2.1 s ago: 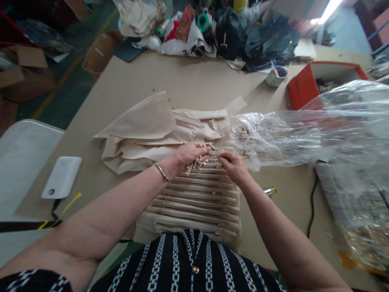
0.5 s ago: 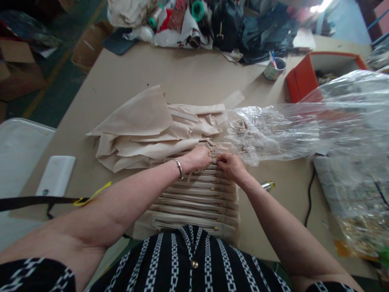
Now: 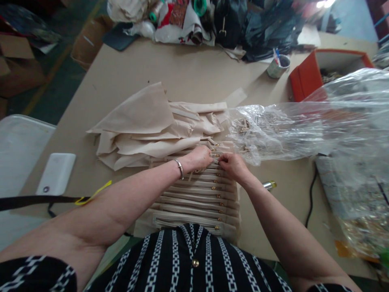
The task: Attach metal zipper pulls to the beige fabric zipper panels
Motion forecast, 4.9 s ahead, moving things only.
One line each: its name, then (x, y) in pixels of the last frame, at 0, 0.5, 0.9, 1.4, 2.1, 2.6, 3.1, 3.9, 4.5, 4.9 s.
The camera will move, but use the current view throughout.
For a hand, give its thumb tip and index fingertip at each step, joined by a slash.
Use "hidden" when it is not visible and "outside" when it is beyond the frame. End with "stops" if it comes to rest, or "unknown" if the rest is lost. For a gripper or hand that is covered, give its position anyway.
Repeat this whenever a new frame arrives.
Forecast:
bunch of beige zipper pulls: (199, 169) (195, 167) (195, 166) (199, 169) (200, 171) (200, 173) (200, 174) (187, 164) (186, 173) (197, 177)
beige and metal zipper pull: hidden hidden (203, 166) (217, 160) (216, 166) (216, 166) (215, 166) hidden hidden hidden
beige and metal zipper pull: hidden hidden hidden hidden hidden hidden hidden (204, 157) (203, 160) (217, 167)
left hand: (211, 161)/(209, 163) (208, 159)/(204, 162) (211, 150)/(208, 156) (217, 159)/(212, 163) (212, 166)/(208, 170) (213, 165)/(209, 170) (212, 167)/(210, 170) (201, 157)/(196, 161) (204, 164)/(200, 166) (216, 171)/(211, 175)
right hand: (222, 163)/(218, 164) (223, 161)/(220, 163) (204, 167)/(199, 170) (218, 161)/(224, 165) (223, 168)/(218, 169) (223, 168)/(218, 169) (222, 169)/(218, 170) (209, 168)/(207, 170) (207, 164)/(206, 169) (222, 170)/(220, 172)

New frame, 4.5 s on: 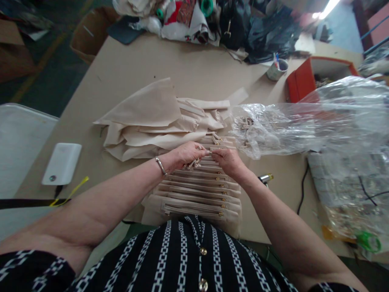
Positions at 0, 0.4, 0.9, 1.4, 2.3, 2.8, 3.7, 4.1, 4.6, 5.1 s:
bunch of beige zipper pulls: (194, 163) (204, 167) (205, 169) (205, 169) (205, 173) (206, 174) (204, 174) (204, 175) (204, 177) (200, 172)
beige and metal zipper pull: (209, 152) (221, 159) (220, 164) (220, 164) hidden hidden hidden hidden hidden hidden
beige and metal zipper pull: hidden hidden hidden hidden (220, 161) (222, 168) (219, 170) (219, 170) stops
left hand: (210, 154)/(206, 157) (221, 162)/(216, 165) (217, 164)/(215, 168) (217, 164)/(218, 166) (220, 168)/(215, 171) (222, 171)/(216, 172) (215, 170)/(214, 173) (214, 169)/(214, 173) (215, 170)/(214, 174) (215, 163)/(210, 168)
right hand: (213, 155)/(212, 160) (225, 162)/(223, 164) (226, 167)/(222, 167) (226, 167)/(224, 166) (223, 163)/(222, 168) (223, 169)/(224, 171) (225, 172)/(221, 173) stops

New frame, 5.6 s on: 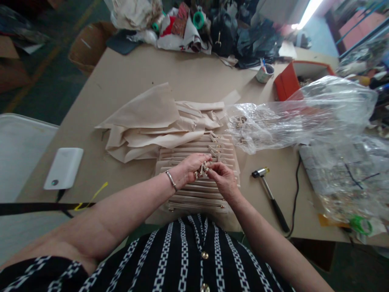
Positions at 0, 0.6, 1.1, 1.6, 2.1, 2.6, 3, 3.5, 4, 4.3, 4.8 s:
bunch of beige zipper pulls: (202, 170) (201, 177) (202, 177) (202, 178) (204, 177) (202, 177) (201, 177) (197, 175) (204, 173) (208, 174) (211, 174)
beige and metal zipper pull: (207, 166) (215, 167) (216, 169) (216, 169) (216, 170) (216, 169) (215, 168) hidden hidden hidden hidden
left hand: (212, 157)/(211, 161) (217, 166)/(213, 171) (214, 170)/(210, 175) (212, 169)/(211, 175) (218, 170)/(214, 175) (212, 173)/(212, 175) (211, 172)/(211, 175) (209, 166)/(207, 170) (212, 160)/(211, 165) stops
right hand: (207, 171)/(208, 170) (217, 169)/(220, 169) (221, 173)/(218, 173) (223, 174)/(217, 172) (222, 171)/(219, 173) (222, 172)/(218, 172) (222, 172)/(218, 173) (215, 170)/(213, 172) (207, 176)/(208, 171) (213, 178)/(210, 171) (216, 176)/(216, 175)

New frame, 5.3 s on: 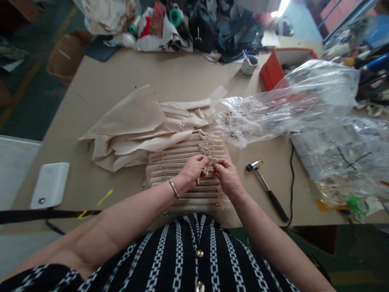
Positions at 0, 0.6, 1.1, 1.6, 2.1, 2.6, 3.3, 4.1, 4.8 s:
bunch of beige zipper pulls: (205, 171) (206, 179) (202, 183) (198, 183) (200, 191) (203, 189) (203, 189) (201, 186) (203, 192)
beige and metal zipper pull: (211, 161) (216, 170) (214, 175) (211, 175) hidden hidden hidden hidden hidden
beige and metal zipper pull: hidden hidden hidden hidden (208, 176) (217, 178) (217, 181) hidden hidden
left hand: (212, 157)/(207, 163) (221, 169)/(215, 174) (211, 178)/(206, 181) (205, 176)/(202, 181) (215, 187)/(219, 179) (216, 179)/(211, 186) (215, 182)/(210, 187) (214, 174)/(211, 182) (216, 182)/(210, 189)
right hand: (214, 164)/(216, 163) (220, 171)/(216, 174) (221, 178)/(216, 177) (220, 177)/(217, 179) (206, 178)/(211, 181) (220, 178)/(222, 181) (224, 184)/(219, 184) (210, 188)/(208, 185) (217, 183)/(218, 185)

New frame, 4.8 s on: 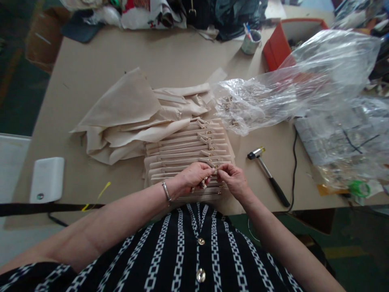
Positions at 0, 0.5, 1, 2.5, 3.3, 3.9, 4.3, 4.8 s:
bunch of beige zipper pulls: (204, 182) (207, 183) (205, 185) (205, 181) (206, 190) (206, 191) (201, 190) (205, 180)
beige and metal zipper pull: hidden hidden hidden (210, 174) (221, 184) (219, 183) (215, 178) hidden
left hand: (216, 171)/(211, 179) (222, 175)/(216, 180) (217, 178)/(213, 184) (212, 164)/(211, 173) (216, 186)/(213, 191) (214, 186)/(212, 191) (211, 183)/(207, 188) (218, 161)/(217, 172)
right hand: (218, 172)/(219, 174) (226, 177)/(220, 177) (226, 181)/(221, 180) (209, 179)/(210, 184) (226, 187)/(221, 187) (226, 187)/(221, 188) (226, 186)/(223, 188) (208, 180)/(211, 175)

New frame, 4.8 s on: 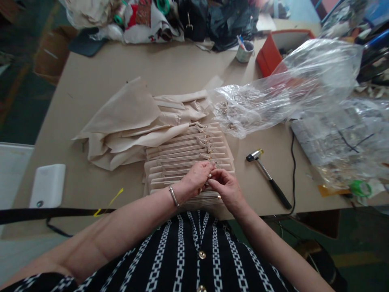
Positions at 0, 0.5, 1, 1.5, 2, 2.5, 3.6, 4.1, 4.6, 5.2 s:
bunch of beige zipper pulls: (205, 182) (204, 188) (201, 196) (206, 199) (207, 196) (203, 196) (201, 139) hidden hidden (219, 107)
beige and metal zipper pull: (209, 179) (214, 183) (217, 188) (221, 194) (220, 191) (218, 194) (211, 193) stops
left hand: (217, 163)/(216, 174) (216, 165)/(215, 179) (221, 189)/(211, 193) (225, 197)/(217, 199) (222, 195)/(214, 197) (213, 195)/(211, 199) (204, 119)/(206, 129) unknown
right hand: (208, 182)/(210, 178) (218, 178)/(221, 181) (220, 188)/(223, 191) (223, 194)/(223, 192) (220, 195)/(223, 196) (224, 197)/(222, 198) (223, 198)/(219, 198) unknown

